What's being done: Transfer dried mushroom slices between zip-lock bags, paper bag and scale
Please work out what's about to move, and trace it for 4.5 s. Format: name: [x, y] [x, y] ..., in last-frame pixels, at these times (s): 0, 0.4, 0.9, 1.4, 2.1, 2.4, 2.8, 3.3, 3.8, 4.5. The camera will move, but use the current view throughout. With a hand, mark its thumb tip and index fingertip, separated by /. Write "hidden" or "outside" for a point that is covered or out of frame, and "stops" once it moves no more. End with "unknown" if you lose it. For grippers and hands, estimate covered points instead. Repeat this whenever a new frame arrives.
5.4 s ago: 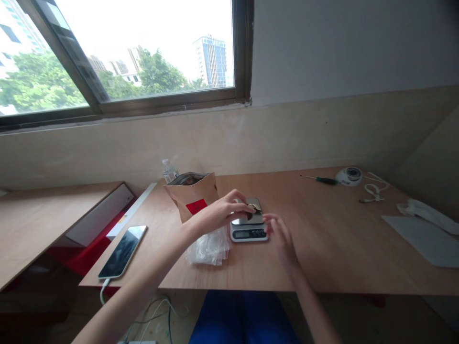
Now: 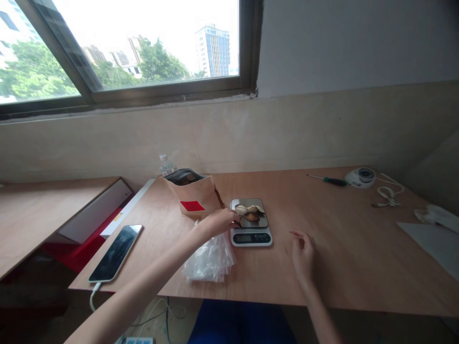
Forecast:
clear zip-lock bag: hidden hidden hidden hidden hidden [204, 241] [205, 234] [220, 230] [218, 223] [229, 227]
bunch of dried mushroom slices: [252, 214] [252, 214] [252, 214] [252, 214] [252, 214] [252, 214] [252, 214] [252, 214] [251, 214] [259, 200]
left hand: [238, 225]/[241, 227] [242, 223]/[243, 225] [239, 224]/[237, 220] [231, 218]/[230, 220] [224, 232]/[220, 239] [220, 246]/[213, 254] [216, 241]/[216, 251] [201, 237]/[209, 242] [211, 222]/[211, 233] [224, 222]/[228, 218]
right hand: [296, 237]/[291, 232] [295, 237]/[289, 233] [295, 238]/[288, 235] [295, 238]/[288, 235] [295, 237]/[289, 235] [295, 237]/[288, 235] [245, 248]/[240, 243] [242, 230]/[245, 239] [249, 217]/[248, 203] [256, 202]/[256, 198]

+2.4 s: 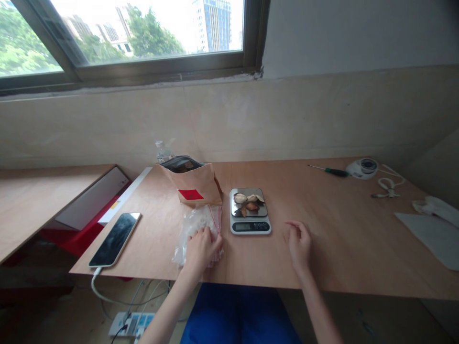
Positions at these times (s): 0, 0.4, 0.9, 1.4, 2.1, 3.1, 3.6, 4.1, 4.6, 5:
clear zip-lock bag: [203, 229] [204, 223] [219, 219] [217, 212] [228, 216] [226, 217] [230, 216] [227, 221] [229, 222] [233, 223]
bunch of dried mushroom slices: [252, 204] [252, 204] [252, 204] [250, 204] [260, 190] [226, 218] [230, 219] [227, 223] [231, 227] [236, 229]
pale round mushroom slice: [240, 198] [240, 198] [240, 198] [240, 198] [240, 198] [240, 198] [240, 198] [239, 197] [228, 209] [231, 214]
left hand: [218, 234]/[212, 241] [215, 229]/[215, 239] [199, 226]/[208, 230] [210, 211]/[210, 222] [224, 211]/[228, 207] [212, 214]/[213, 203] [214, 213]/[214, 199] [211, 219]/[211, 202] [212, 219]/[213, 205] [216, 223]/[218, 208]
right hand: [293, 226]/[286, 224] [244, 237]/[240, 232] [241, 219]/[244, 228] [248, 206]/[247, 192] [257, 191]/[256, 187] [240, 209]/[237, 207] [249, 193]/[239, 198] [237, 199]/[235, 193] [229, 204]/[225, 188] [235, 241]/[246, 210]

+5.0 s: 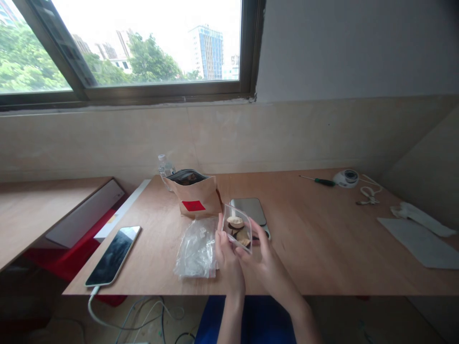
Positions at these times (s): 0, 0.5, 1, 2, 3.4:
clear zip-lock bag: [238, 231] [254, 250] [257, 252] [257, 255] [256, 256]
bunch of dried mushroom slices: [241, 237] [257, 256] [261, 257] [260, 261] [256, 260]
pale round mushroom slice: [235, 223] [246, 240] [257, 248] [257, 250] [255, 253]
left hand: [223, 232]/[223, 218] [228, 234]/[233, 227] [234, 237]/[241, 235] [230, 236]/[232, 236] [228, 240]/[228, 241]
right hand: [241, 248]/[249, 218] [279, 238]/[263, 233] [281, 242]/[267, 228] [287, 240]/[282, 240] [282, 241]/[277, 239]

